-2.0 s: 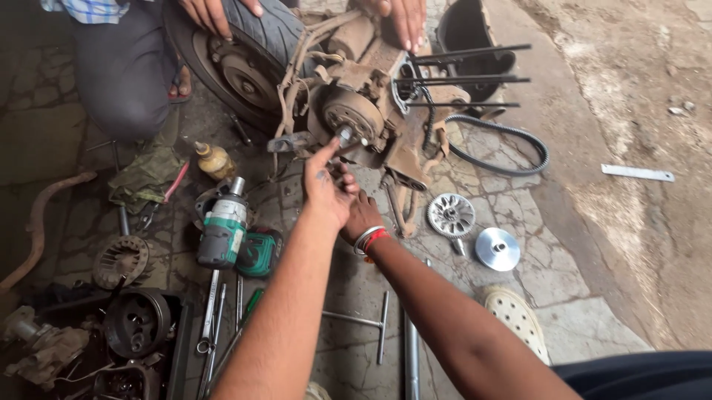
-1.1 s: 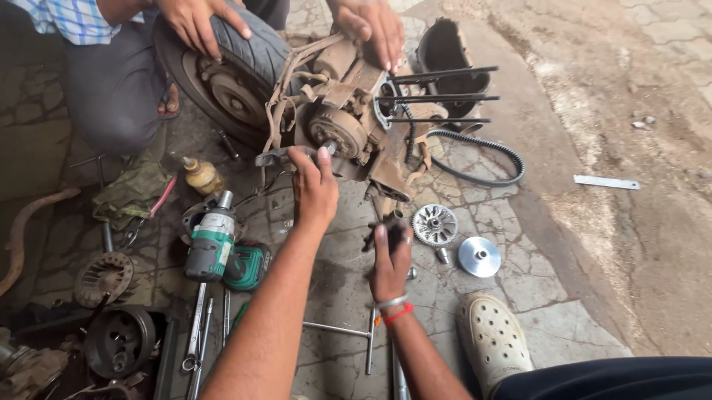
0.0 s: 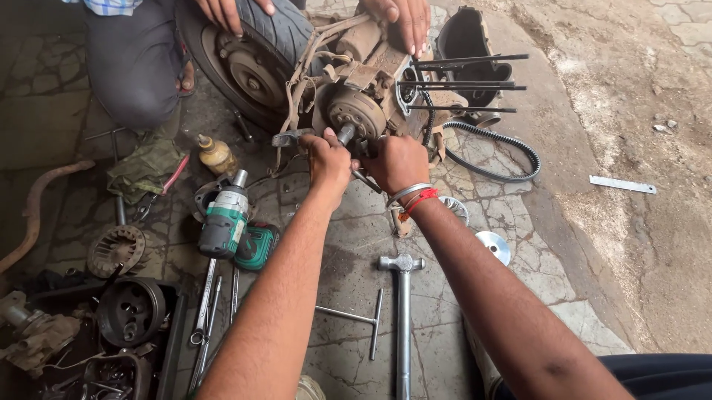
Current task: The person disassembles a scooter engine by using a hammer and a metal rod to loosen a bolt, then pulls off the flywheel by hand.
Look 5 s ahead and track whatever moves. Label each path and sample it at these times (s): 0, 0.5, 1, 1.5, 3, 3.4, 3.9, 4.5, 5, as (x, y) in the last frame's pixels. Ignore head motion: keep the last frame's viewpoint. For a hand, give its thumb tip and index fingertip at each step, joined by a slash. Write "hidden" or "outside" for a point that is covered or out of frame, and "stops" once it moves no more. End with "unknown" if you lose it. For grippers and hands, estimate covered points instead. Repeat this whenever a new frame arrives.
steel ball-peen hammer: (404, 314) (404, 314) (404, 314) (404, 314) (404, 314) (404, 314) (412, 321) (431, 288) (399, 292)
left hand: (331, 126)/(330, 138) (327, 136)/(337, 151) (335, 126)/(339, 144) (344, 127)/(342, 142) (368, 164)/(342, 151) (368, 165)/(353, 161) (367, 160)/(323, 145) (364, 161)/(332, 160) (357, 157)/(326, 154)
right hand: (358, 161)/(375, 156) (363, 155)/(374, 149) (360, 151)/(376, 144) (354, 155)/(380, 151) (363, 151)/(379, 147) (420, 217)/(433, 226) (400, 301)/(418, 305) (434, 199)/(442, 196) (425, 193)/(437, 188)

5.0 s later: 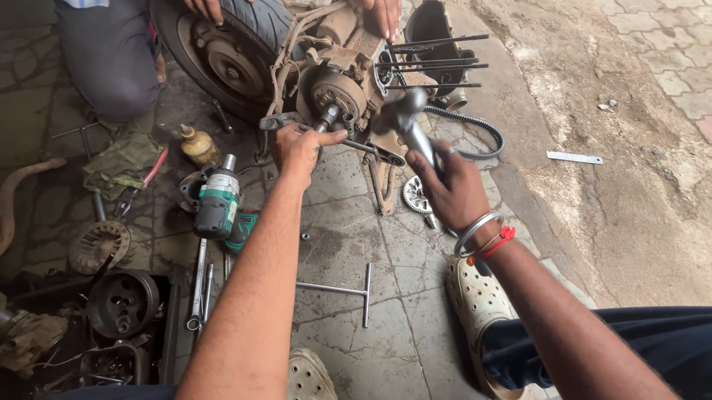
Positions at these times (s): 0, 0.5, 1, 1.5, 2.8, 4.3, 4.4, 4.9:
steel ball-peen hammer: (425, 156) (426, 163) (430, 162) (433, 204) (459, 160) (391, 211) (390, 236) (385, 296)
left hand: (341, 136)/(311, 135) (342, 137)/(316, 140) (343, 139)/(314, 142) (338, 141)/(301, 132) (331, 141)/(297, 132) (313, 126)/(298, 132) (314, 126)/(300, 132) (310, 120)/(305, 126)
right hand: (409, 160)/(419, 158) (409, 164)/(419, 156) (415, 162)/(421, 158) (413, 186)/(422, 193) (425, 169)/(425, 171) (388, 211)/(387, 219) (380, 227)/(383, 236) (381, 264)/(381, 287)

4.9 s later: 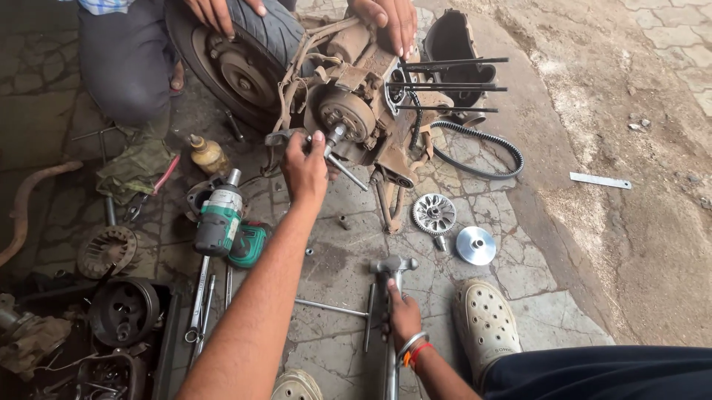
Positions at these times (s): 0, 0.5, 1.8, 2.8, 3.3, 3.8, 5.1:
steel ball-peen hammer: (393, 317) (404, 308) stops
short metal tube socket: (344, 221) hidden (368, 147) (363, 136) stops
left hand: (323, 133)/(318, 138) (313, 128)/(310, 132) (339, 123)/(342, 140) (346, 124)/(331, 145) (347, 126)/(329, 141) (349, 134)/(321, 130) (349, 132)/(321, 134)
right hand: (392, 279)/(390, 303) (348, 242)/(358, 230) (367, 157)/(381, 144) (371, 144)/(375, 128) (373, 149)/(364, 130) (380, 145)/(367, 129) (372, 138)/(370, 126)

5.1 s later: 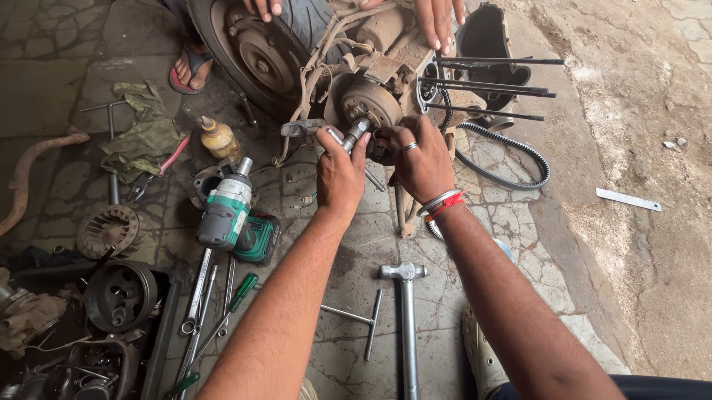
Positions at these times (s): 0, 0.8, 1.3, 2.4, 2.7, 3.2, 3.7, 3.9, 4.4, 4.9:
left hand: (366, 135)/(336, 134) (364, 152)/(333, 128) (368, 161)/(335, 130) (365, 158)/(337, 136) (366, 157)/(339, 134) (363, 155)/(336, 136) (364, 153)/(335, 135) (364, 154)/(332, 134) (361, 158)/(325, 134) (367, 158)/(339, 141)
right hand: (390, 144)/(390, 132) (380, 145)/(393, 141) (379, 144)/(395, 143) (374, 151)/(392, 142) (372, 151)/(390, 144) (378, 158)/(391, 146) (370, 152)/(389, 142) (367, 151)/(392, 143) (397, 274)/(427, 268) (397, 289)/(415, 289)

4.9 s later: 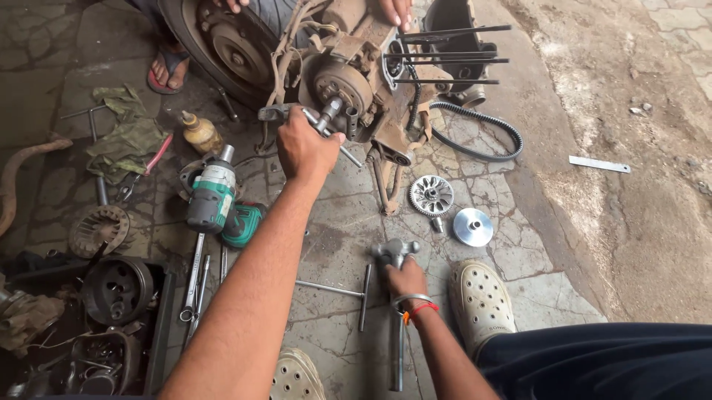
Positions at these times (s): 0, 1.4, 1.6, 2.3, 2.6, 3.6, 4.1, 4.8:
steel ball-peen hammer: (397, 300) (374, 225) (428, 197) (378, 217) (354, 224) (351, 228) (355, 254) (394, 288)
left hand: (344, 138)/(316, 123) (335, 137)/(320, 128) (335, 136)/(320, 129) (330, 140)/(315, 129) (332, 139)/(316, 128) (328, 137)/(315, 127) (334, 150)/(310, 112) (332, 134)/(321, 125)
right hand: (387, 267)/(403, 266) (381, 183)/(379, 188) (448, 173)/(428, 187) (388, 190)/(381, 205) (371, 199)/(367, 211) (364, 201)/(359, 208) (373, 221)/(365, 233) (394, 247)/(389, 261)

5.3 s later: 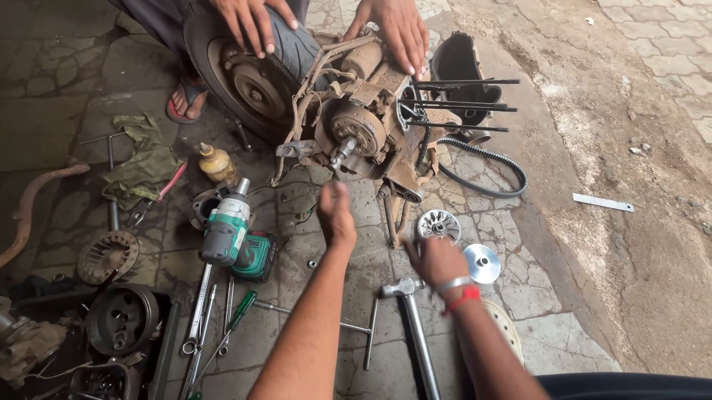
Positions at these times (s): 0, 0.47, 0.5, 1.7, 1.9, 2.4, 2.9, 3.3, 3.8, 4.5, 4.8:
left hand: (334, 182)/(341, 183) (344, 171)/(341, 168) (344, 173)/(341, 170) (353, 162)/(328, 153) (352, 160)/(325, 150) (324, 155)/(333, 148) (303, 134)/(307, 134) (310, 130)/(321, 136) (352, 147)/(326, 145) (355, 149)/(326, 151) (352, 156)/(326, 153)
right hand: (402, 243)/(418, 254) (377, 159)/(347, 108) (373, 164)/(345, 108) (368, 165)/(342, 108) (371, 165)/(342, 107) (365, 160)/(339, 106) (366, 160)/(340, 107) (371, 160)/(341, 107) (367, 161)/(339, 108) (365, 154)/(352, 130) (362, 157)/(340, 126)

